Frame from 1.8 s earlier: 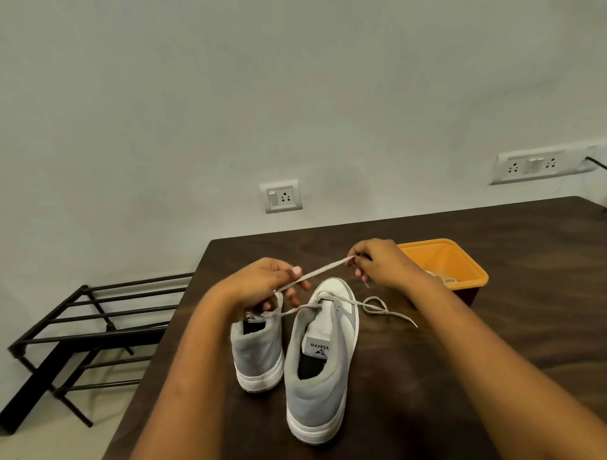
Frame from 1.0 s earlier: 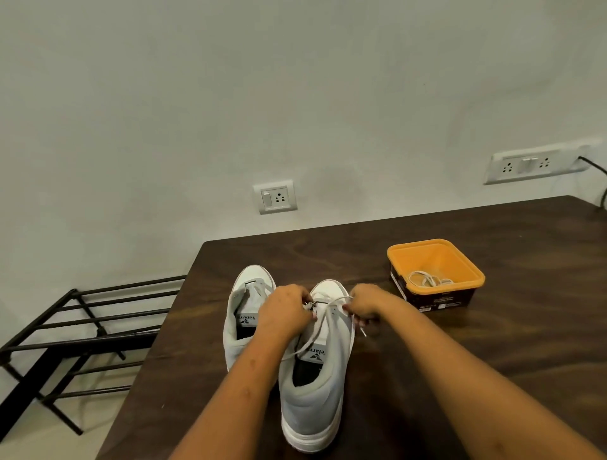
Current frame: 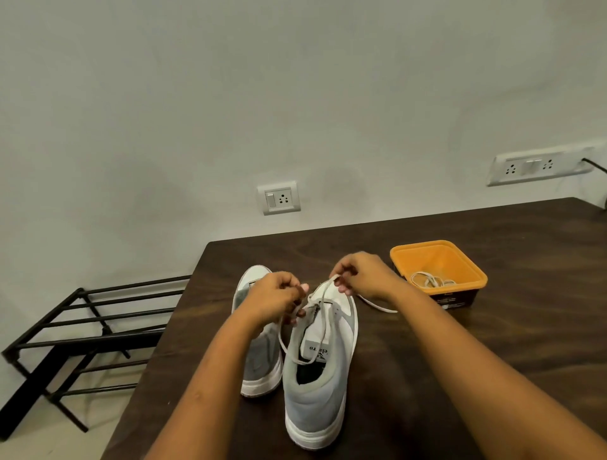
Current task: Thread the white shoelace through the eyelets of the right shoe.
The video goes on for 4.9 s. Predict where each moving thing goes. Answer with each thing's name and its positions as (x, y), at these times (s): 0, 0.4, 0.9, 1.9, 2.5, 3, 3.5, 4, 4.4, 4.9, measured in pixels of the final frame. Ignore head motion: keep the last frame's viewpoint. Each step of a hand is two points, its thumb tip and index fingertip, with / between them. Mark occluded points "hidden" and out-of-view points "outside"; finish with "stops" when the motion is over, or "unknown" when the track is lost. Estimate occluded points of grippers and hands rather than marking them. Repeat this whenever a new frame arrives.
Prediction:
white shoelace: (322, 304) (325, 301) (320, 312) (336, 311) (334, 319) (331, 322) (338, 318) (336, 324) (339, 316) (338, 312)
left hand: (307, 284)/(303, 293) (293, 257)/(304, 263) (310, 270)/(315, 272) (330, 300)/(328, 296) (327, 304)/(337, 312) (324, 304)/(327, 307) (327, 298)/(326, 297) (324, 304)/(332, 304) (327, 326)/(330, 300) (322, 299)/(327, 287)
right hand: (350, 274)/(333, 280) (314, 257)/(301, 252) (335, 279)/(324, 252) (349, 322)/(336, 323) (348, 324)/(332, 319) (345, 324)/(336, 320) (349, 326)/(333, 325) (349, 326)/(332, 322) (344, 325)/(330, 314) (342, 308)/(338, 313)

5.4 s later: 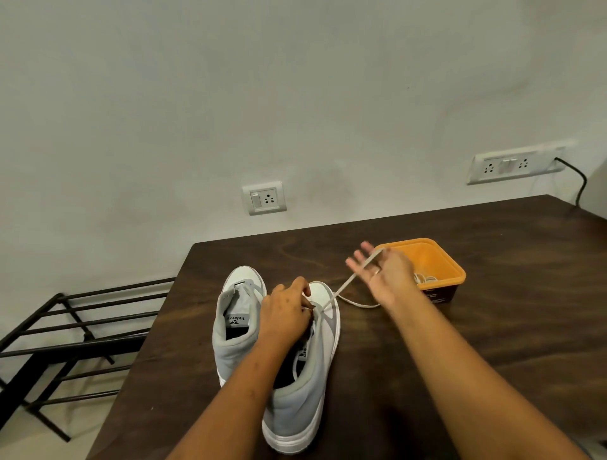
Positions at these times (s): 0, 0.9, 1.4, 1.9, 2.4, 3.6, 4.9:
white shoelace: (340, 292) (334, 300) (353, 272) (354, 305) (342, 320) (341, 333) (346, 327)
left hand: (302, 304)/(306, 290) (291, 310)/(298, 299) (292, 308)/(295, 304) (363, 337)/(376, 334) (311, 332)/(307, 325) (283, 318)/(298, 307) (332, 304)/(313, 330)
right hand: (382, 252)/(367, 245) (337, 274)/(328, 282) (390, 217)/(383, 215) (339, 251)/(325, 237) (341, 269)/(317, 255) (327, 316)/(326, 315) (341, 304)/(334, 306)

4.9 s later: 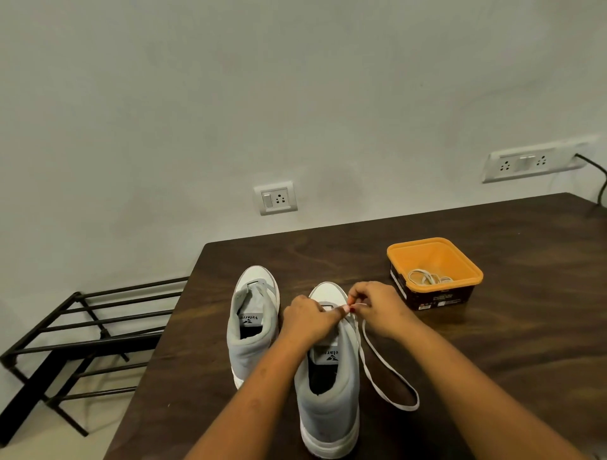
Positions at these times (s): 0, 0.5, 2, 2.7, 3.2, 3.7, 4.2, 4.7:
white shoelace: (360, 327) (361, 333) (316, 308) (310, 312) (289, 285) (313, 311) (288, 310) (310, 314)
left hand: (346, 304)/(327, 330) (309, 312)/(306, 311) (306, 307)/(307, 309) (274, 267)/(285, 274) (246, 234)/(257, 236) (305, 316)/(301, 321) (255, 266)/(260, 270) (295, 325)/(307, 320)
right hand: (355, 304)/(348, 306) (337, 296)/(331, 291) (316, 312)/(308, 307) (324, 313)/(308, 306) (320, 314)/(309, 305) (316, 329)/(312, 310) (306, 338)/(321, 294) (324, 325)/(330, 293)

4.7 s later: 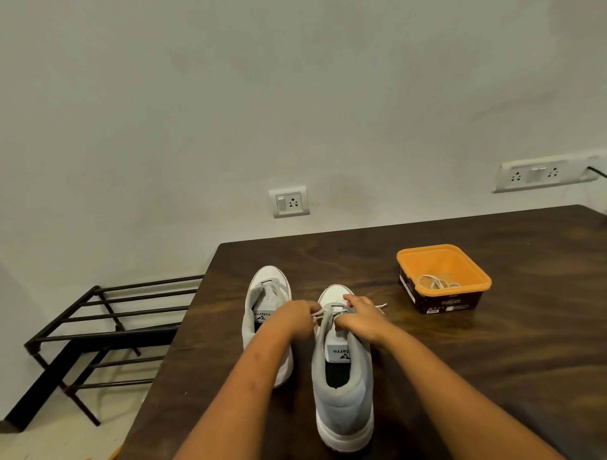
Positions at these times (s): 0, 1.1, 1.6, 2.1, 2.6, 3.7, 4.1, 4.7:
white shoelace: (322, 312) (325, 318) (337, 306) (324, 315) (322, 318) (352, 313) (346, 311) (351, 311)
left hand: (308, 322)/(318, 318) (326, 298)/(330, 290) (333, 303)/(339, 293) (336, 254)/(345, 252) (335, 263)/(330, 280) (346, 306)/(349, 307) (333, 300)/(339, 299) (340, 300)/(342, 301)
right hand: (335, 323)/(341, 294) (360, 307)/(348, 301) (357, 313)/(344, 304) (340, 296)/(334, 297) (336, 288)/(327, 290) (360, 322)/(349, 321) (364, 326)/(350, 323) (364, 326)/(349, 323)

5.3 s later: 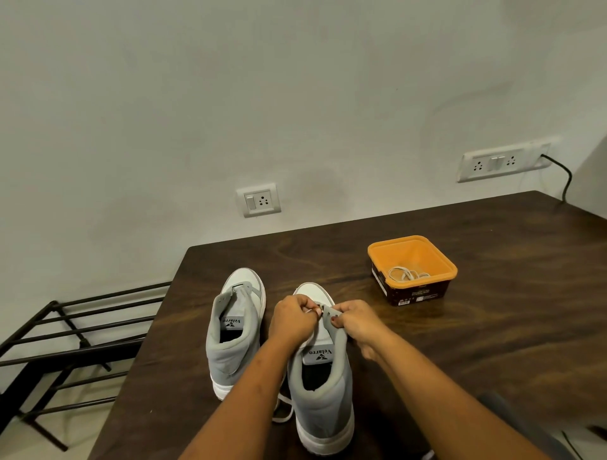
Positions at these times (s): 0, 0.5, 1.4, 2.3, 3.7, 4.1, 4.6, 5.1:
white shoelace: (319, 309) (319, 309) (339, 309) (324, 308) (316, 307) (313, 309) stops
left hand: (316, 311)/(321, 315) (319, 309)/(322, 310) (301, 314)/(315, 302) (297, 315)/(309, 301) (271, 275)/(284, 270) (280, 277)/(291, 260) (302, 303)/(296, 298) (292, 310)/(297, 305)
right hand: (336, 326)/(322, 322) (328, 309)/(319, 315) (407, 242)/(397, 238) (340, 302)/(334, 309) (352, 256)/(353, 275) (363, 295)/(356, 302) (332, 292)/(317, 292) (322, 297)/(324, 296)

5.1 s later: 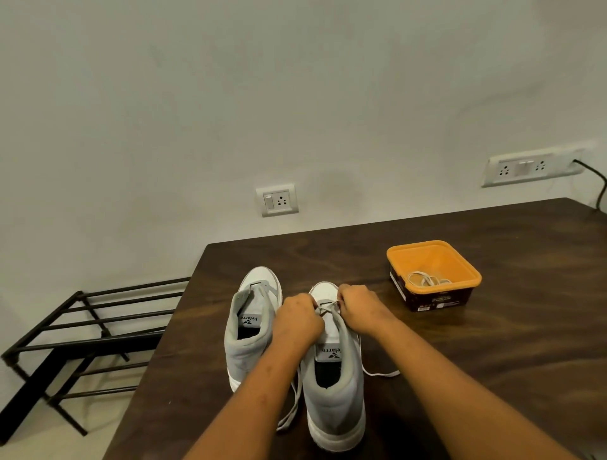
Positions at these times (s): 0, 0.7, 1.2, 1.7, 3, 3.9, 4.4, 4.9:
white shoelace: (327, 308) (333, 305) (334, 304) (329, 305) (323, 311) (316, 313) (313, 320) (331, 310)
left hand: (310, 310)/(314, 306) (304, 308)/(311, 305) (305, 309)/(310, 305) (305, 307)/(309, 303) (306, 313)/(317, 308) (308, 298)/(311, 302) (315, 309)/(312, 295) (324, 337)/(312, 315)
right hand: (340, 299)/(342, 298) (361, 295)/(350, 297) (353, 297)/(346, 307) (334, 307)/(347, 318) (341, 326)/(330, 304) (334, 293)/(338, 320) (343, 315)/(340, 323) (447, 244)/(447, 232)

